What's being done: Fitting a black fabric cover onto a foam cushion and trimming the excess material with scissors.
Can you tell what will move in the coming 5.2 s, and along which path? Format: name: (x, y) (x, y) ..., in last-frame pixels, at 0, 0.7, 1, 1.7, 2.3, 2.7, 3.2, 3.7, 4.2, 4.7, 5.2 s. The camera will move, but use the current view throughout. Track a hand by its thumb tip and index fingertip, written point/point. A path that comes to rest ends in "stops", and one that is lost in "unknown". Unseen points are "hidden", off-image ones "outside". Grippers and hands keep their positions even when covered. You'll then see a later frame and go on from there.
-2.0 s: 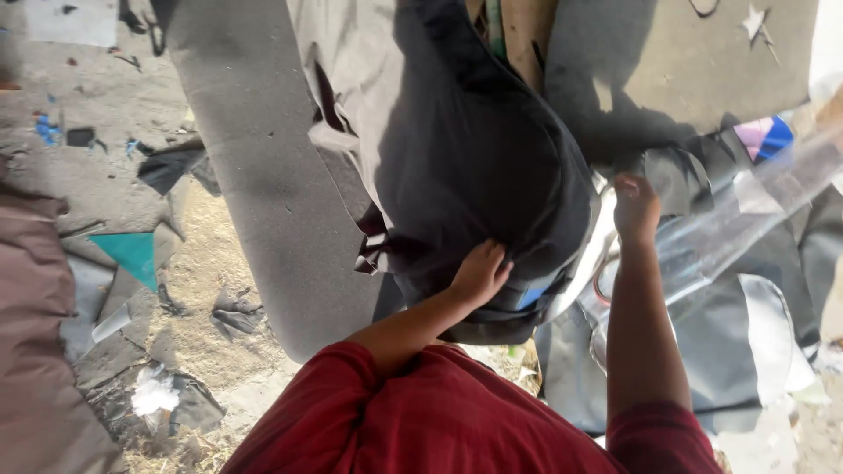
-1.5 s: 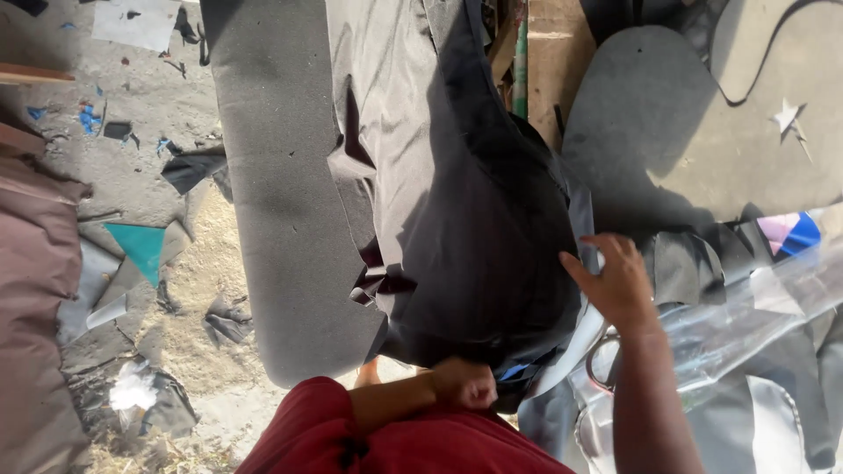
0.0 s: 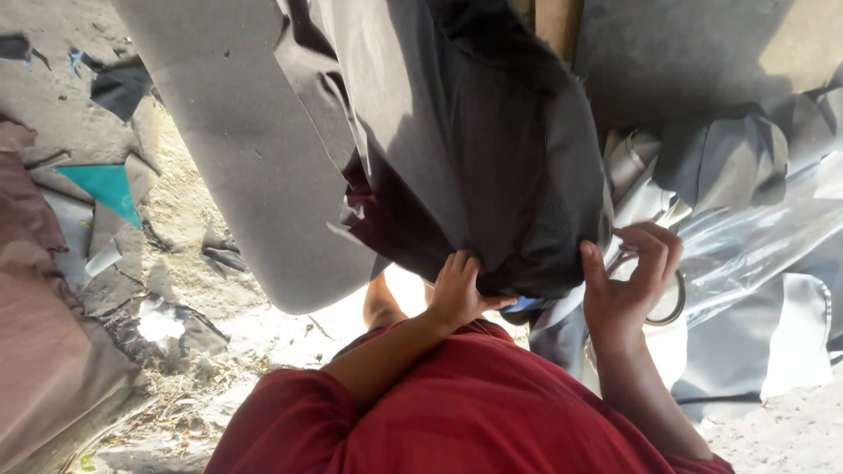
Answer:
black fabric seat cover: (461, 138) (480, 179) (487, 164) (504, 183) (480, 169) (468, 138) (449, 95) (448, 83) (464, 80) (474, 80) (466, 66)
left hand: (513, 300)/(478, 274) (511, 334)/(497, 338) (539, 304)/(545, 295) (498, 278)/(475, 236) (493, 278)/(466, 246) (438, 170)/(437, 164) (511, 43)/(503, 13) (503, 46)/(499, 15) (481, 28)/outside (463, 60)/(462, 49) (516, 67)/(525, 43)
right hand: (580, 240)/(618, 233) (620, 272)/(637, 280) (631, 235)/(638, 233) (625, 230)/(636, 234) (567, 299)/(583, 305) (605, 279)/(604, 270) (704, 137)/(685, 140) outside outside/(493, 11) (508, 22)/(512, 20) (517, 38)/(544, 8)

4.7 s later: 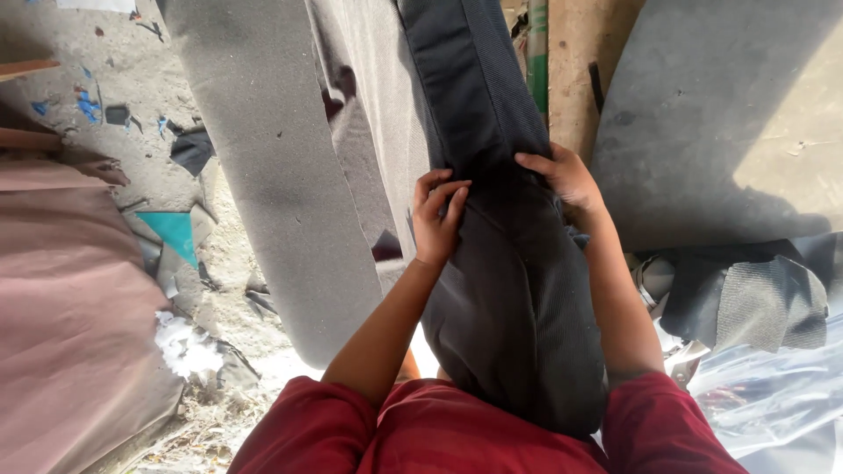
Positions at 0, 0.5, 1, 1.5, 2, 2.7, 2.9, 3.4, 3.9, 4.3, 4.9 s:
black fabric seat cover: (477, 204) (465, 201) (459, 172) (498, 182) (490, 176) (475, 177) (477, 181) (473, 174) (466, 191) (470, 198) (467, 222)
left hand: (465, 190)/(466, 180) (500, 228)/(512, 202) (452, 187)/(450, 163) (479, 189)/(479, 169) (511, 185)/(497, 167) (486, 168)/(482, 161) (488, 169)/(479, 169) (458, 126)/(440, 132) (466, 144)/(443, 151) (470, 178)/(479, 171) (487, 200)/(491, 187)
right hand: (510, 157)/(518, 147) (520, 170)/(549, 138) (493, 241)/(490, 195) (558, 191)/(548, 182) (512, 150)/(530, 113) (519, 175)/(508, 144) (519, 180)/(508, 153) (497, 95)/(507, 73) (492, 121)/(482, 101) (523, 170)/(499, 167) (584, 419)/(569, 399)

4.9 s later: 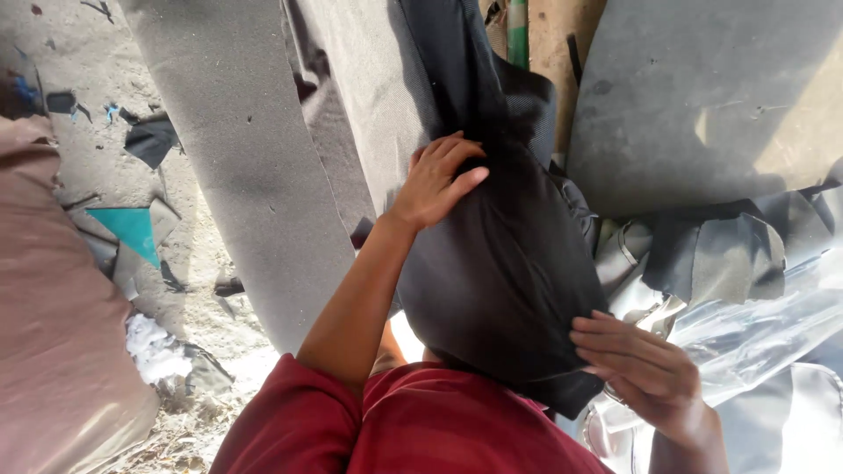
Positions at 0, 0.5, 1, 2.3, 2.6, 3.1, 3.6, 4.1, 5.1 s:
black fabric seat cover: (468, 191) (475, 218) (499, 263) (467, 168) (489, 148) (474, 116) (507, 88) (498, 142) (498, 227)
left hand: (485, 171)/(485, 160) (482, 168)/(494, 150) (468, 160)/(485, 137) (505, 141)/(505, 110) (511, 158)/(482, 129) (419, 172)/(430, 139) (483, 154)/(477, 149) (526, 155)/(508, 131) (524, 130)/(519, 125)
right hand: (595, 373)/(579, 356) (546, 402)/(598, 372) (587, 362)/(593, 357) (558, 177)/(576, 126) (546, 155)/(525, 152) (528, 170)/(519, 190) (550, 159)/(554, 160) (533, 150)/(531, 155) (552, 335)/(589, 259)

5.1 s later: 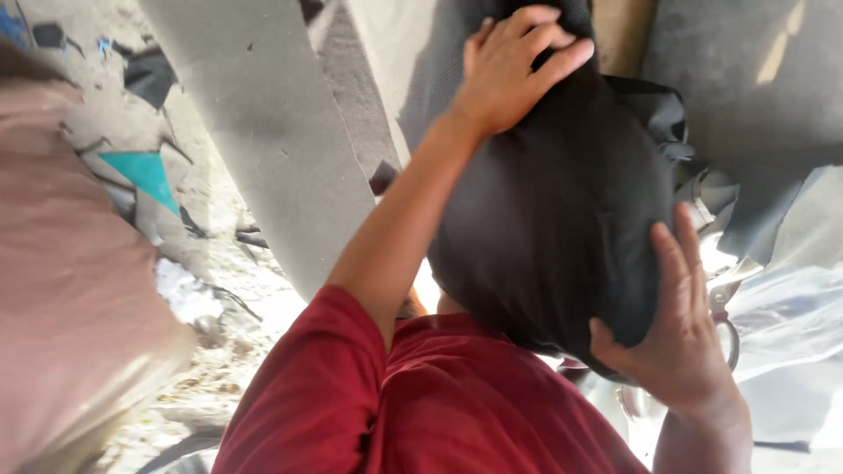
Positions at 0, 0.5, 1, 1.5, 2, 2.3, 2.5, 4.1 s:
black fabric seat cover: (540, 184) (606, 144) (625, 171) (595, 168) (610, 197) (608, 209) (614, 195) (533, 103)
left hand: (583, 54)/(574, 48) (499, 264)/(474, 240) (450, 276)/(456, 276) (463, 280)/(469, 279) (468, 285)/(470, 281) (467, 290)/(465, 285) (463, 294)/(460, 288) (91, 378)/(94, 369)
right hand: (601, 317)/(664, 231) (631, 311)/(665, 255) (645, 290)/(668, 242) (689, 339)/(690, 341) (661, 356)/(667, 318) (612, 365)/(668, 309) (688, 338)/(729, 356) (449, 290)/(470, 287)

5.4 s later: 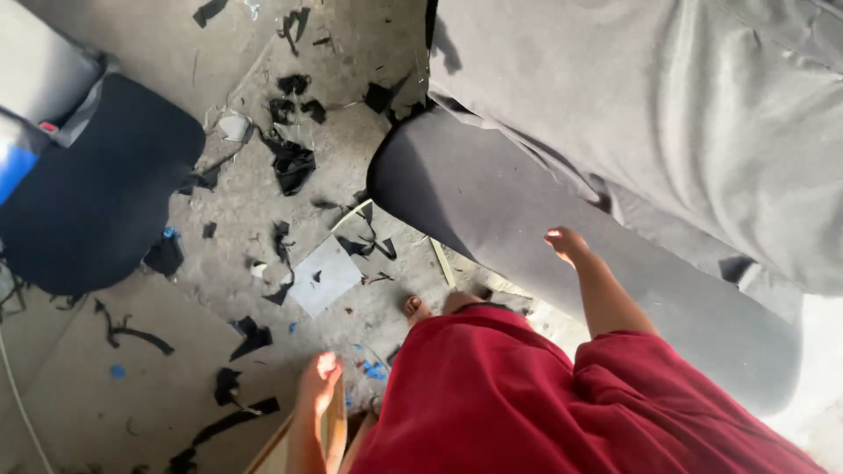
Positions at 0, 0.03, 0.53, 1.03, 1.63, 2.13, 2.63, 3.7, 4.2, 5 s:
black fabric seat cover: (659, 118) (659, 118) (659, 118) (659, 118) outside outside outside outside outside outside
left hand: (345, 353)/(331, 335) (327, 337)/(323, 327) (319, 148)/(319, 141) outside outside outside outside outside outside outside
right hand: (547, 232)/(548, 230) (538, 236)/(539, 232) (521, 184)/(523, 188) outside outside outside outside (652, 9)/(645, 10) outside outside

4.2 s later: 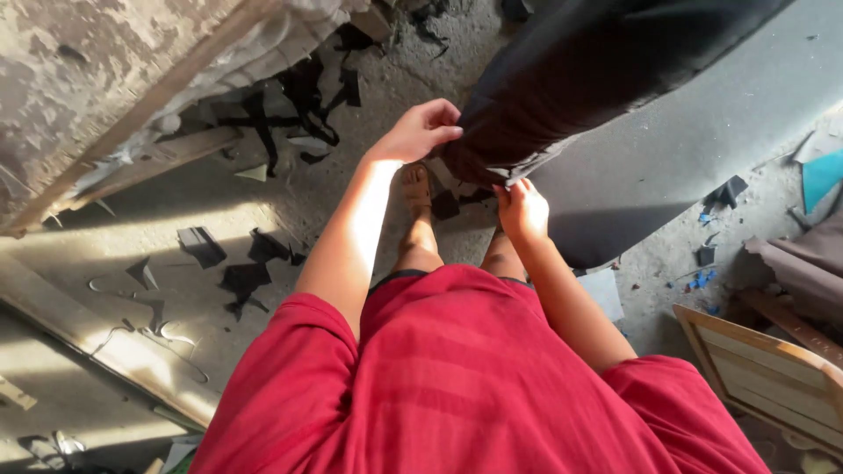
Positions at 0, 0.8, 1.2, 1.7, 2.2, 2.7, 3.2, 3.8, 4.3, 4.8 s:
black fabric seat cover: (580, 72) (627, 73) (581, 43) (556, 121) (601, 85) (573, 89) (604, 100) (650, 103) (623, 97) (605, 105)
left hand: (462, 132)/(464, 120) (457, 154)/(466, 134) (471, 119)/(468, 110) (500, 92)/(500, 100) (501, 102)/(500, 99) (479, 131)/(477, 136) (476, 123)/(485, 95) (484, 138)/(481, 147) (491, 110)/(488, 96) (447, 119)/(447, 110)
right hand: (492, 188)/(508, 188) (498, 201)/(512, 214) (428, 98)/(430, 85) (477, 110)/(490, 108) (519, 83)/(523, 72) (486, 113)/(493, 106) (478, 126)/(504, 115) (477, 115)/(506, 107) (471, 100)/(444, 114) (499, 120)/(499, 121)

